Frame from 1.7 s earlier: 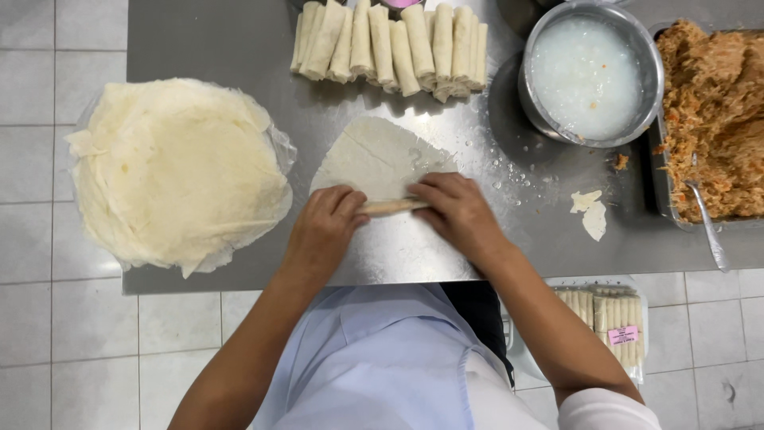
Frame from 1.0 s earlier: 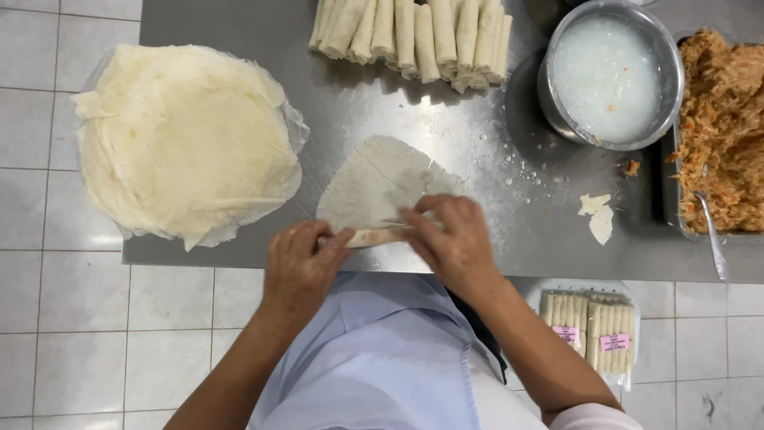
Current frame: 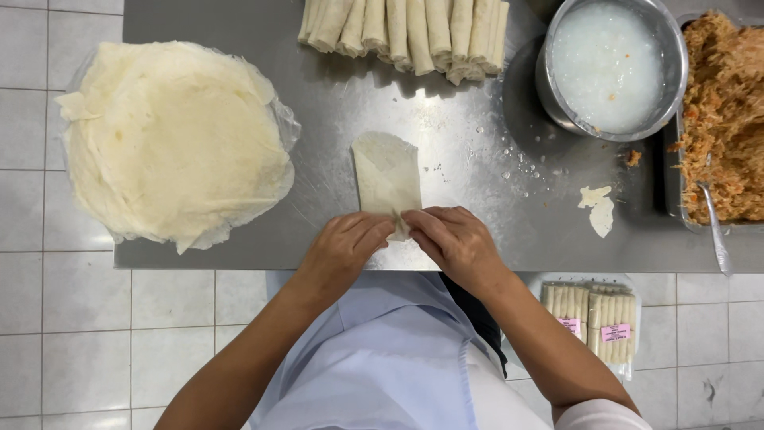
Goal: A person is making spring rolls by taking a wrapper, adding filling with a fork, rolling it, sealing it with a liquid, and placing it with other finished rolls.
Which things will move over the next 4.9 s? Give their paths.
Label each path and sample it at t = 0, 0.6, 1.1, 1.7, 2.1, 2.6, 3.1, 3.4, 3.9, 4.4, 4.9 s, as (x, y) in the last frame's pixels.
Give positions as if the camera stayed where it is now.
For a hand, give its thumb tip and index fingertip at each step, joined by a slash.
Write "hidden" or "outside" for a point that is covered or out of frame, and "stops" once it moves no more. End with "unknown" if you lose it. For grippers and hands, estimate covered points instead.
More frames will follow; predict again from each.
spring roll in a thin pale wrapper: (389, 197) (387, 186) (386, 174) (385, 216) (381, 223) (382, 219) (385, 213) (384, 207) (382, 186) (384, 190) (373, 180)
left hand: (388, 236)/(398, 221) (383, 204)/(382, 201) (384, 195)/(392, 189) (364, 234)/(387, 233) (364, 245)/(378, 225) (363, 241)/(374, 224) (367, 229)/(371, 209) (368, 203)/(368, 199) (369, 191)/(370, 188) (380, 199)/(377, 164) (372, 204)/(374, 142)
right hand: (412, 228)/(405, 215) (404, 197)/(412, 189) (405, 183)/(405, 176) (631, 73)/(610, 109) (383, 257)/(359, 196) (394, 216)/(382, 170) (407, 227)/(402, 219) (399, 210)/(401, 196) (397, 197)/(392, 181) (378, 212)/(389, 154) (380, 211)/(379, 133)

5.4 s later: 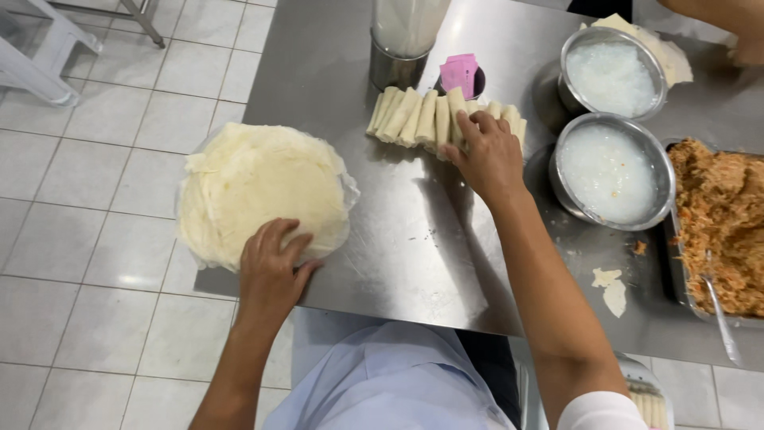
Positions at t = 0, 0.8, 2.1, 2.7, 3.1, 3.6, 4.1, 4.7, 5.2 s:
thin round spring roll wrapper: hidden (265, 216) (425, 255) (413, 264) (403, 280) (398, 287) (382, 276) (386, 332) (441, 305)
thin torn spring roll wrapper: hidden (263, 211) (423, 247) (414, 250) (420, 251) (435, 268) (452, 270) (364, 209) (278, 208)
left hand: (318, 260)/(307, 240) (233, 230)/(230, 207) (392, 287)/(382, 252) (383, 273)/(377, 261) (374, 269)/(381, 254) (388, 257)/(388, 232) (379, 248)/(376, 245) (393, 318)/(394, 337) (431, 292)/(443, 269)
right hand: (442, 149)/(460, 116) (435, 263)/(430, 246) (404, 276)/(401, 272) (418, 269)/(409, 251) (423, 264)/(417, 230) (437, 260)/(425, 240) (475, 248)/(467, 227) (398, 227)/(398, 175) (428, 295)/(419, 250)

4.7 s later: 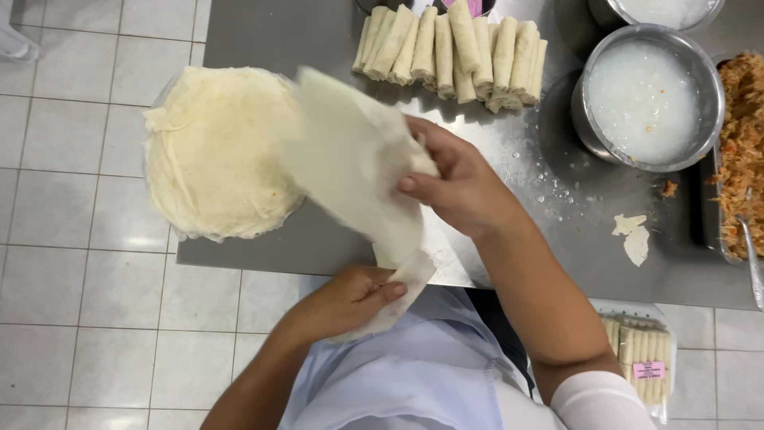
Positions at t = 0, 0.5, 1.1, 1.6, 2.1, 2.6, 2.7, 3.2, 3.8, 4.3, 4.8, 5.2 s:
thin round spring roll wrapper: (388, 293) (446, 265) (437, 254) (416, 212) (411, 219) (421, 205) stops
thin torn spring roll wrapper: (356, 161) (255, 164) stops
metal fork: (750, 246) (750, 246) (750, 246) (750, 246) outside outside outside outside outside (494, 229) (473, 206) outside
left hand: (393, 283)/(396, 302) (433, 261)/(447, 232) (403, 231)/(405, 236) (393, 226)/(400, 218) (430, 168)/(432, 142) (446, 197)/(463, 171) (439, 258)/(451, 227) (419, 274)/(438, 268) (417, 274)/(434, 270) (417, 266)/(426, 263) (418, 267)/(422, 262) (400, 264)/(428, 262)
right hand: (392, 185)/(390, 119) (431, 261)/(418, 209) (515, 208)/(507, 194) (672, 219)/(676, 213) outside outside outside outside outside (510, 236)/(490, 237) (489, 211)/(474, 212) outside

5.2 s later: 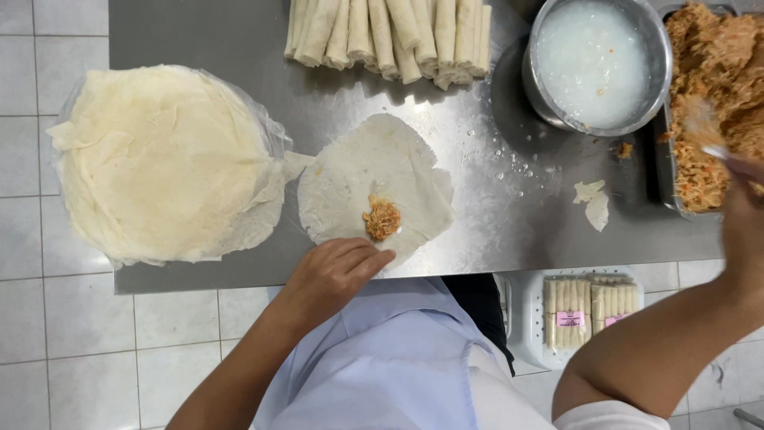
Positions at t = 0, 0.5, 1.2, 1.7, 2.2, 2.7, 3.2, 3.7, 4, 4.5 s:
thin round spring roll wrapper: (375, 193) (380, 167) (374, 167) (375, 169) (387, 204) (402, 203) (389, 203) (392, 190) (391, 198) (387, 220)
metal fork: (728, 158) (704, 196) stops
left hand: (361, 260)/(388, 255) (370, 172)/(385, 151) (372, 214)/(370, 200) (365, 199)/(359, 181) (357, 248)/(363, 230) (392, 240)/(405, 220) (387, 239)/(397, 219) (394, 210)/(395, 205) (384, 227)/(395, 215) (376, 240)/(378, 222)
right hand: (730, 165)/(725, 156) (411, 190)/(414, 175) (395, 220)/(396, 197) (393, 198)/(388, 178) (421, 235)/(418, 220) (464, 229)/(451, 218) (395, 238)/(396, 219) (418, 187)/(425, 166) (573, 73)/(573, 104) (385, 255)/(361, 191)

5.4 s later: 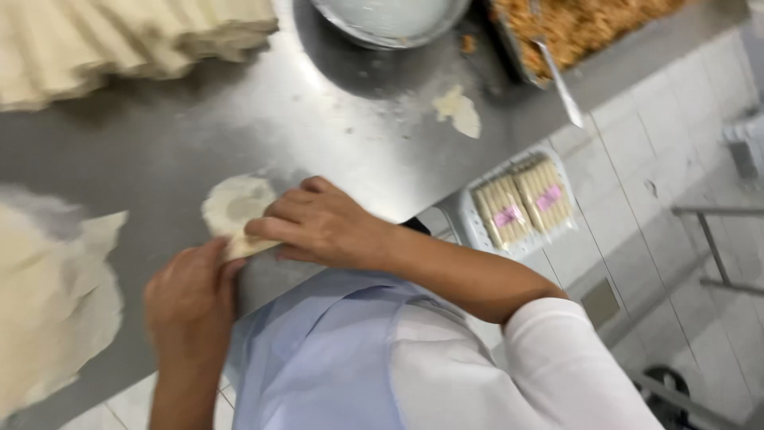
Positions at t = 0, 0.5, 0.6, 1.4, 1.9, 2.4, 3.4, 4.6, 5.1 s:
thin round spring roll wrapper: (245, 227) (267, 223) (266, 215) (262, 177) (259, 180) (230, 149) (97, 37) stops
thin torn spring roll wrapper: (42, 311) (42, 311) (42, 311) (42, 311) (42, 311) (42, 311) (92, 304) (277, 250) (275, 257)
left hand: (238, 257)/(224, 240) (255, 249)/(240, 238) (251, 231)/(242, 226) (237, 184)/(240, 177) (256, 197)/(228, 159) (207, 167)/(202, 168) outside (163, 257)/(190, 237) (214, 281)/(178, 242)
right hand: (273, 249)/(254, 228) (290, 225)/(288, 210) (287, 217)/(283, 206) (269, 171)/(262, 165) (258, 211)/(244, 144) (278, 172)/(257, 152) (252, 252)/(216, 223) (316, 370)/(284, 365) (264, 235)/(256, 225)

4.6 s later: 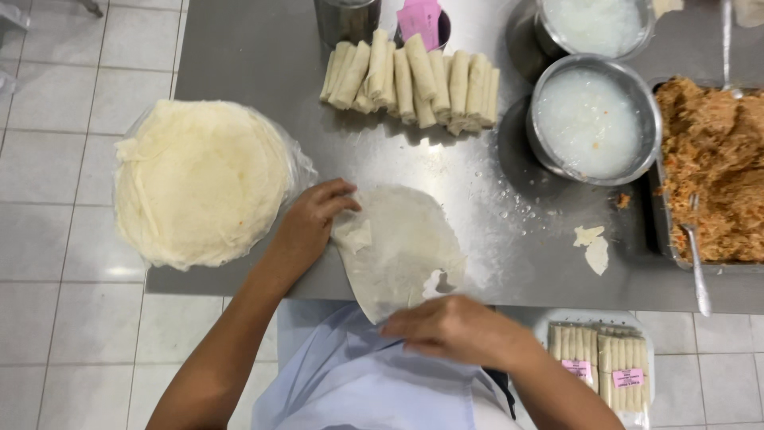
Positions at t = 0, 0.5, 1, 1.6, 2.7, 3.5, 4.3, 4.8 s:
thin torn spring roll wrapper: (400, 253) (394, 257) (391, 245) (399, 234) (392, 208) (386, 217) (383, 219) (388, 200)
metal fork: (695, 253) (695, 253) (695, 253) (711, 265) outside (580, 229) (688, 201) (712, 250)
left hand: (328, 214)/(353, 210) (349, 249)/(346, 209) (341, 173)/(333, 133) (404, 292)/(411, 248) (348, 192)/(333, 176) (389, 275)/(384, 261) (400, 299)/(399, 268) (392, 216)/(395, 212)
right hand: (403, 355)/(383, 336) (413, 235)/(412, 225) (453, 253)/(460, 209) (715, 281)/(734, 263) outside (600, 253)/(592, 235) (694, 222)/(680, 197) (449, 218)/(449, 213)

